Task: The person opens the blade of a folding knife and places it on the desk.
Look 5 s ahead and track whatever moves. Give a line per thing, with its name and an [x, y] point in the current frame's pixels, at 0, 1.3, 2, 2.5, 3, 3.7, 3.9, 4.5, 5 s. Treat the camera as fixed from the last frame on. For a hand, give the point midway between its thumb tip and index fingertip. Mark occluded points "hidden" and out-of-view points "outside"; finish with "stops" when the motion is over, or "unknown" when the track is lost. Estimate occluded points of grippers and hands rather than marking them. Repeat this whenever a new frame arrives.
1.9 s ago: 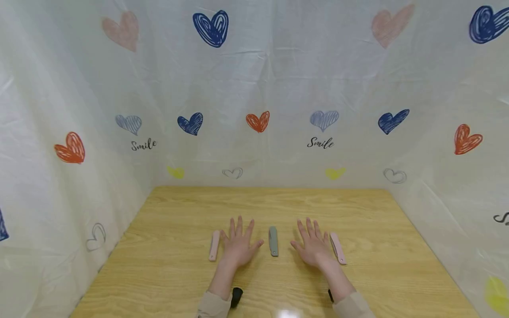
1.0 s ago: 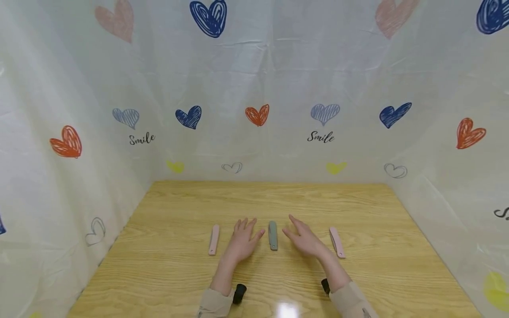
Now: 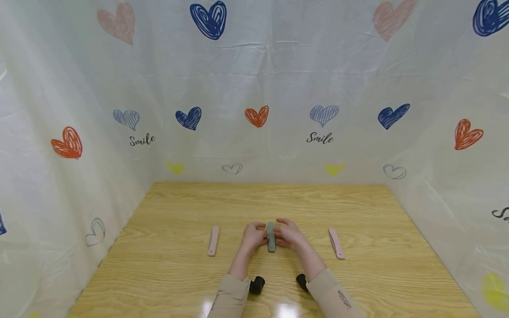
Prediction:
grey-green folding knife: [271, 237] [274, 234] [275, 236] [276, 236] [278, 236] [279, 232] [279, 229] [279, 222] [279, 220]
left hand: [265, 231] [268, 226] [267, 227] [268, 227] [266, 225] [258, 221] [255, 220] [249, 216] [246, 220]
right hand: [273, 227] [271, 223] [274, 223] [274, 222] [277, 222] [284, 219] [286, 218] [291, 214] [293, 216]

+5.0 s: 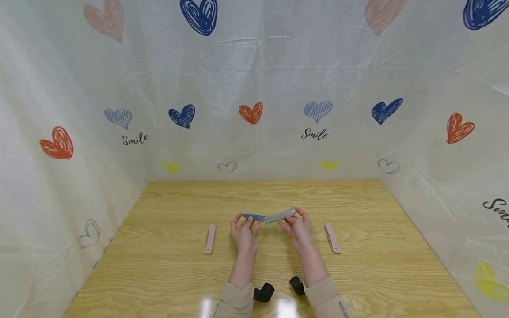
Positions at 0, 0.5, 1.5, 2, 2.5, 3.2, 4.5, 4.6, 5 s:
right hand: [289, 213] [290, 214] [291, 214] [290, 213] [291, 216] [287, 227] [283, 221] [277, 221] [252, 225]

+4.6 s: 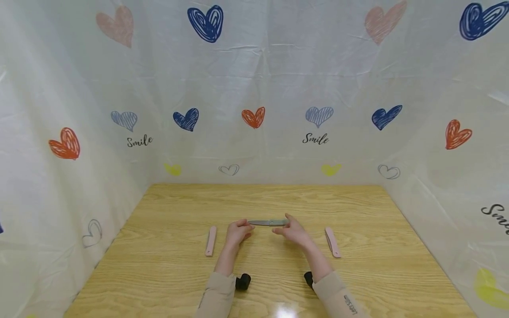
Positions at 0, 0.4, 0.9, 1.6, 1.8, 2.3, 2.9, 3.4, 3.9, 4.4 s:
pink folding knife: [212, 241] [212, 241] [212, 241] [212, 241] [215, 241] [215, 242] [227, 235] [253, 232] [271, 233] [275, 238]
left hand: [248, 226] [237, 223] [209, 227] [204, 240] [204, 241] [207, 242] [219, 234] [248, 229] [266, 227] [270, 231]
right hand: [278, 224] [253, 227] [229, 232] [219, 240] [216, 241] [216, 239] [225, 233] [251, 225] [269, 226] [273, 229]

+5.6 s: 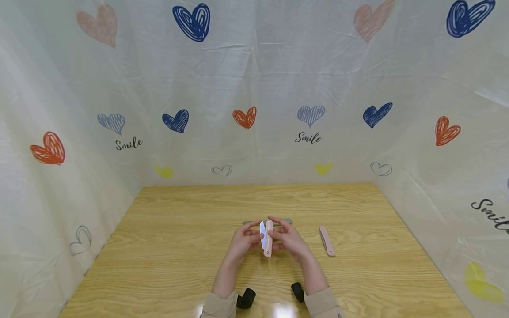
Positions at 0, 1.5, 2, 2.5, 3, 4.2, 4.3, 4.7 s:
pink folding knife: [269, 239] [272, 234] [272, 229] [270, 226] stops
left hand: [260, 231] [247, 225] [243, 222] [239, 223] stops
right hand: [266, 226] [279, 224] [282, 222] stops

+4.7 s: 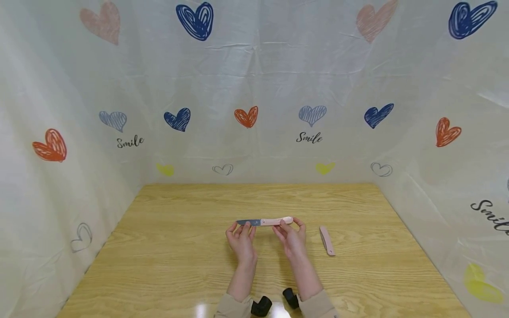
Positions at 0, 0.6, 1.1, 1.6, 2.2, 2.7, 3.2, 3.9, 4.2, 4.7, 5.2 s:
pink folding knife: [271, 222] [271, 217] [272, 217] [275, 222] [276, 229] stops
left hand: [239, 224] [239, 223] [239, 223] [240, 229] [244, 237] [244, 241] [243, 242] [243, 243] [243, 242] [244, 240] [254, 232]
right hand: [285, 221] [286, 220] [290, 219] [291, 225] [291, 235] [290, 238] [287, 241] [290, 240] [290, 239] [291, 236] [303, 228]

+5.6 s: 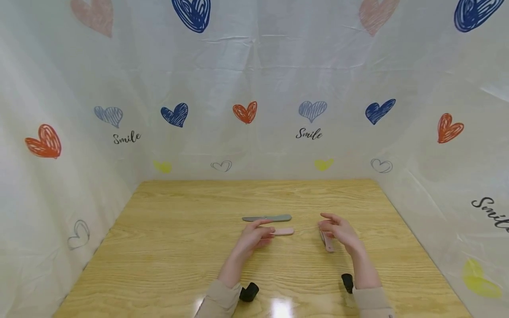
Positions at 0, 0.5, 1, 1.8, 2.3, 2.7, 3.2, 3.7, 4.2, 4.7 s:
pink folding knife: [328, 241] [328, 241] [328, 241] [327, 238] [328, 239] [330, 239] [326, 230] [312, 226] [294, 229] [284, 234]
left hand: [271, 226] [304, 223] [316, 229] [320, 235] [323, 236] [325, 235] [319, 226] [304, 218] [288, 219] [277, 225]
right hand: [320, 221] [333, 224] [338, 228] [333, 232] [333, 235] [333, 236] [329, 225] [313, 220] [292, 222] [279, 222]

